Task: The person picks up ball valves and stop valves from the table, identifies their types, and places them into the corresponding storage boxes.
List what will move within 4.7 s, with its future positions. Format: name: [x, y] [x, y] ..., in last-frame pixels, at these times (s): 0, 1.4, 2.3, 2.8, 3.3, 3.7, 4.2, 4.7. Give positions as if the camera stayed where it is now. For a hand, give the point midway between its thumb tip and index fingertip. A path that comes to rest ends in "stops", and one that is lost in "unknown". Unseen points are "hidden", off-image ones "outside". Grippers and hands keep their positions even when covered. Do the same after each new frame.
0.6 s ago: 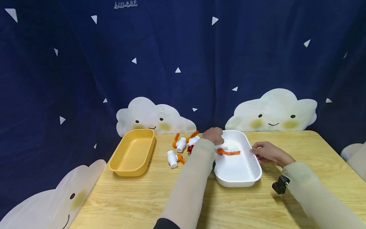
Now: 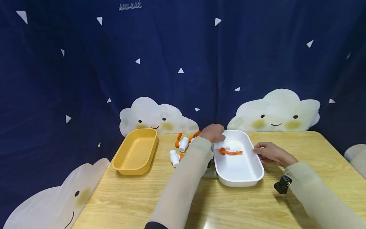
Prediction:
left hand: [224, 135] [198, 137] [179, 154] [179, 158] [178, 158] [178, 158] [181, 158] [182, 159]

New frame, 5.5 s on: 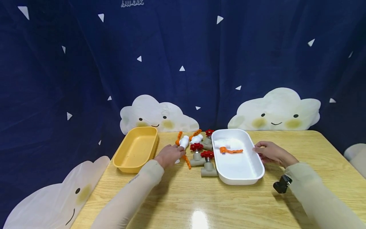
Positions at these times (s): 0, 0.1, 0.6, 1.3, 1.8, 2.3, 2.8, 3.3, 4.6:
white ball valve with orange handle: [179, 159] [179, 159] [177, 159] [177, 160] [176, 157] [180, 150] [186, 147] [193, 147] [210, 143]
left hand: [182, 156] [182, 157] [179, 158] [175, 161] [176, 158] [180, 149] [186, 146] [193, 148] [209, 146]

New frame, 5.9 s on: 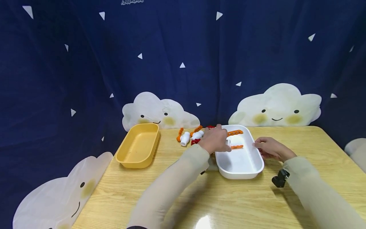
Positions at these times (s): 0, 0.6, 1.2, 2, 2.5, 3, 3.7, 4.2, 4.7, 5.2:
white ball valve with orange handle: [228, 139] [233, 141] [239, 145] [239, 149] [240, 150] [239, 150] stops
left hand: [229, 145] [233, 147] [239, 152] [237, 156] [237, 156] [234, 149] [233, 148] [233, 146] [232, 146] [233, 150]

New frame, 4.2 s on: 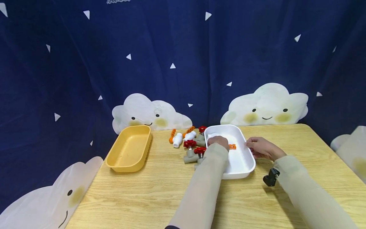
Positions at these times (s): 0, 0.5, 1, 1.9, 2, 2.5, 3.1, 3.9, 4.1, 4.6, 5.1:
white ball valve with orange handle: [230, 149] [230, 149] [229, 150] [221, 151] stops
left hand: [225, 146] [225, 146] [225, 150] [227, 146] [226, 144] [203, 130] [176, 132] [173, 137] [175, 135] [179, 138] [179, 141]

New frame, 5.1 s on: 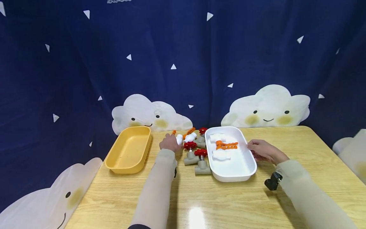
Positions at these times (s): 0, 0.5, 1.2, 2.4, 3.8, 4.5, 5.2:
white ball valve with orange handle: [178, 139] [178, 140] [177, 139] [175, 137] [177, 130] [187, 124] [196, 127]
left hand: [180, 142] [180, 144] [179, 145] [177, 140] [178, 134] [188, 127] [197, 130]

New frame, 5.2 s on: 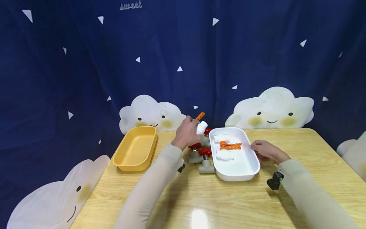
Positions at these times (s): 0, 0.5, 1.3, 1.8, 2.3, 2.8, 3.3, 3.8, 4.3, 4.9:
white ball valve with orange handle: [201, 127] [210, 136] [228, 143] [228, 146] [230, 152] [231, 154] [233, 159] [233, 160] [234, 163] [234, 165]
left hand: [201, 130] [208, 139] [228, 146] [228, 149] [230, 154] [230, 158] [231, 161] [231, 163] [231, 167] [230, 169]

